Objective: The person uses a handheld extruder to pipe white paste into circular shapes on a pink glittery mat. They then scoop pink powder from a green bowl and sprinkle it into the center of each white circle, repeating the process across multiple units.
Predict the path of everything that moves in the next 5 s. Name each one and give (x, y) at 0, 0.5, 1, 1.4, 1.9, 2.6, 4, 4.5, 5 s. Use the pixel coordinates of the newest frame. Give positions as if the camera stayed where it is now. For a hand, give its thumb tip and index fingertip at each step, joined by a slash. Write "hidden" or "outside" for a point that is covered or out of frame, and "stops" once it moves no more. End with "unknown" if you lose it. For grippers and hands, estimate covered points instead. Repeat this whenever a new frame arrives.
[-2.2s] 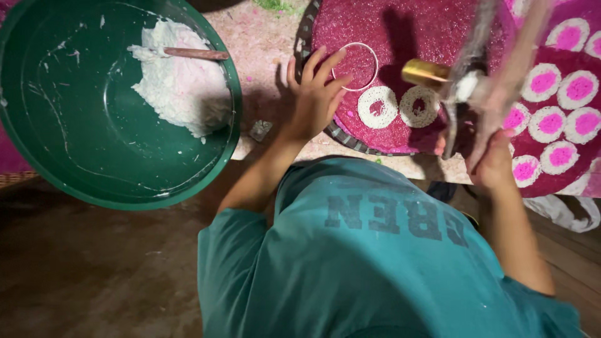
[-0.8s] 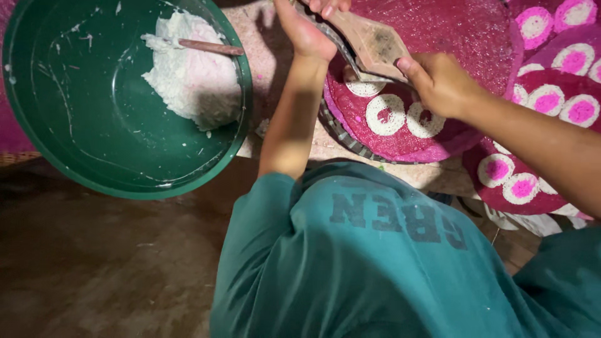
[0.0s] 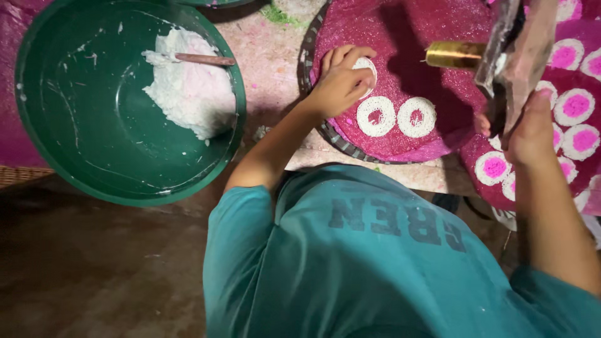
wooden hand press with brass barrel: (502, 62) (514, 83) (521, 87) (520, 94) (516, 94) (390, 159) (20, 132) (15, 139) outside
thin white ring mold: (357, 77) (358, 76) (358, 74) (359, 76) (356, 74) outside stops
wooden-handled knife for white paste: (201, 59) (201, 59) (201, 59) (201, 59) (201, 59) (201, 59) (143, 26) (160, 15) (147, 71)
left hand: (367, 83)/(369, 86) (357, 105)/(353, 44) (357, 103)/(354, 48) (367, 106)/(375, 73) (358, 103)/(352, 40) (404, 174)/(419, 154) (66, 146)/(50, 135) (61, 152)/(26, 134) outside
right hand: (553, 91)/(494, 99) (551, 123)/(491, 121) (555, 128)/(494, 125) (549, 134)/(489, 139) (545, 133)/(489, 128) (454, 197)/(476, 158) (159, 44)/(140, 27) (166, 26)/(157, 21) (148, 66)/(145, 69)

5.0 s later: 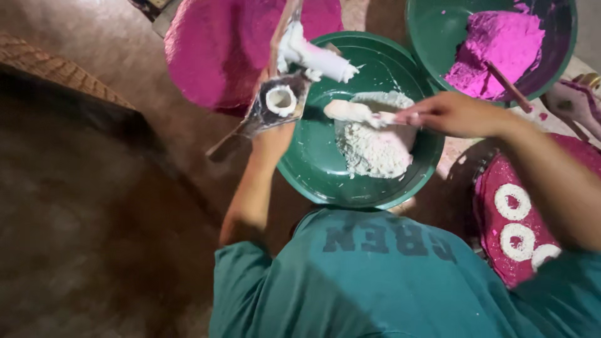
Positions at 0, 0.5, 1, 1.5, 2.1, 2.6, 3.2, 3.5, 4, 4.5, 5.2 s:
wooden hand press with brass barrel: (282, 92) (340, 121) (338, 111) (315, 69) (324, 79) (323, 91) (310, 80) (318, 63) (339, 77) (317, 84) (388, 138)
wooden-handled knife for white paste: (380, 117) (369, 124) (357, 122) (356, 113) (388, 120) (386, 113) (395, 100) (356, 122) (384, 97) (421, 117) (409, 128)
left hand: (303, 94)/(291, 77) (357, 136)/(363, 104) (346, 121)/(350, 80) (332, 73)/(327, 43) (337, 66)/(327, 27) (343, 111)/(345, 65) (335, 88)/(331, 50) (337, 70)/(339, 33) (346, 74)/(342, 26) (346, 90)/(332, 42) (362, 167)/(374, 152)
right hand: (417, 121)/(402, 118) (400, 143)/(389, 129) (394, 137)/(389, 122) (380, 135)/(375, 107) (410, 127)/(402, 117) (428, 137)/(420, 119) (421, 132)/(415, 103) (382, 137)/(380, 115) (395, 127)/(391, 113) (442, 143)/(441, 121) (469, 126)/(459, 81)

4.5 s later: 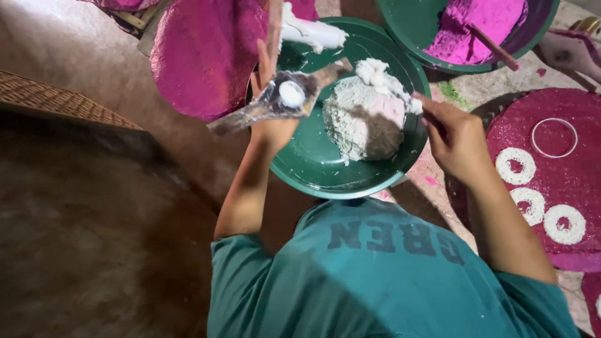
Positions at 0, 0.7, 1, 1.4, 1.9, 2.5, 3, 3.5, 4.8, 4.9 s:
wooden hand press with brass barrel: (285, 90) (369, 127) (454, 167) (512, 227) (550, 208) outside outside (539, 217) (548, 159) (540, 162)
thin white ring mold: (554, 137) (554, 137) (554, 137) (554, 137) (554, 137) (554, 137) (529, 171) (514, 177) stops
wooden-handled knife for white paste: (402, 96) (395, 111) (393, 117) stops
round tray with glittery pink mat: (552, 177) (552, 177) (552, 177) (552, 177) (552, 177) (555, 180) (568, 185) stops
left hand: (317, 89)/(287, 46) (353, 160)/(363, 142) (409, 185)/(423, 162) (491, 238)/(505, 222) (506, 200)/(534, 176) (456, 170)/(449, 146) (480, 192)/(498, 181) (523, 118)/(575, 128) unknown
right hand: (425, 120)/(417, 98) (441, 100)/(425, 53) (554, 159)/(556, 94) (538, 237)/(592, 211) (570, 286)/(531, 240) (591, 285)/(578, 253) (592, 282)/(583, 249) outside/(528, 251) (580, 185)/(567, 211) (572, 186)/(560, 211)

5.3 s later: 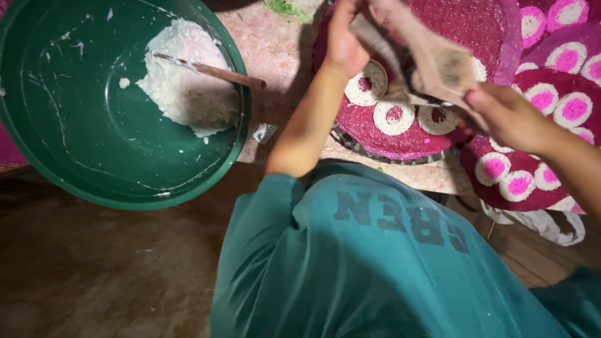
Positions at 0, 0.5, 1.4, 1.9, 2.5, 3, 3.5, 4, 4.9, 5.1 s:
wooden hand press with brass barrel: (434, 64) (493, 94) (513, 115) (520, 119) (552, 129) (479, 75) (443, 51) (439, 34) (563, 94) (563, 92)
thin white ring mold: (364, 83) (365, 85) (367, 87) (369, 88) (425, 59) (421, 70) (421, 70) (421, 70) (413, 65) (393, 17)
left hand: (355, 1)/outside (357, 112)/(350, 102) (372, 112)/(374, 107) (362, 116)/(364, 45) (408, 90)/(433, 6) outside outside outside (411, 92)/(420, 16) (401, 54)/outside
right hand: (477, 90)/(463, 114) (543, 148)/(472, 117) (550, 170)/(486, 135) (550, 172)/(490, 142) (569, 186)/(516, 136) (515, 86)/(477, 113) (479, 67)/(471, 102) (467, 58)/(466, 77) (593, 138)/(538, 118) (576, 139)/(524, 129)

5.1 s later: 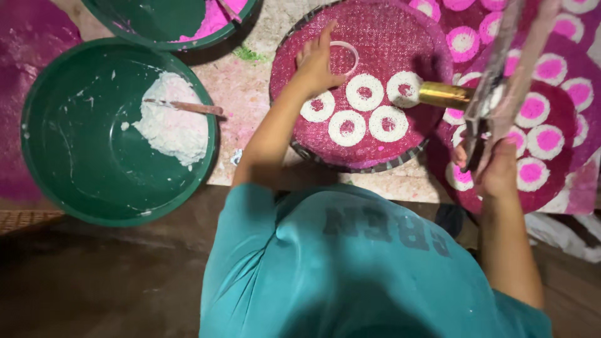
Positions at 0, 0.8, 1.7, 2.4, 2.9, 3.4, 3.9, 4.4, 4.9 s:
wooden hand press with brass barrel: (488, 100) (250, 243) outside outside outside (6, 196) (23, 200) outside (12, 203)
thin white ring mold: (340, 59) (297, 43) stops
wooden-handled knife for white paste: (190, 107) (190, 107) (140, 96) (112, 62) (99, 102) (72, 128) (26, 183) (23, 185) outside
left hand: (350, 86)/(334, 18) (241, 249)/(241, 200) (35, 197)/(19, 187) outside outside (19, 203)/outside (51, 193)/(19, 174) (4, 208)/outside (20, 199)/outside
right hand: (509, 138)/(469, 137) (271, 248)/(282, 221) (137, 120)/(127, 110) (88, 79)/(100, 73) (86, 116)/(85, 116) (36, 135)/(43, 120) outside outside outside

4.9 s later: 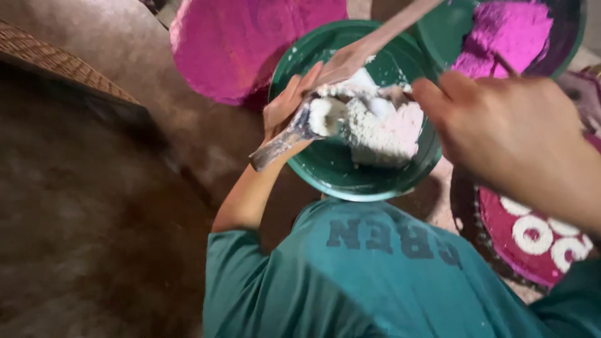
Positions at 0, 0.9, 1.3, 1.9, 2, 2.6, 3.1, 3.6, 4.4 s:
wooden hand press with brass barrel: (317, 111) (299, 73) (317, 69) (429, 135) (455, 164) (496, 239) outside outside (571, 271)
wooden-handled knife for white paste: (385, 93) (345, 116) (354, 99) (400, 105) (410, 107) stops
round tray with glittery pink mat: (549, 214) (549, 214) (549, 214) (549, 214) (549, 214) (549, 214) (511, 197) (532, 223) (548, 239)
left hand: (324, 113)/(313, 72) (317, 57)/(309, 23) (329, 67)/(292, 31) (389, 167)/(421, 162) (412, 180)/(434, 167) (461, 270)/(484, 260) (480, 124)/(477, 118) (435, 200)/(436, 176) (511, 223)/(519, 196)
right hand: (452, 124)/(439, 108) (366, 138)/(356, 114) (370, 121)/(364, 100) (533, 112)/(475, 58) (591, 142)/(559, 74) (545, 268)/outside (574, 327)/(572, 279) (578, 337)/(567, 294) (590, 337)/(538, 285)

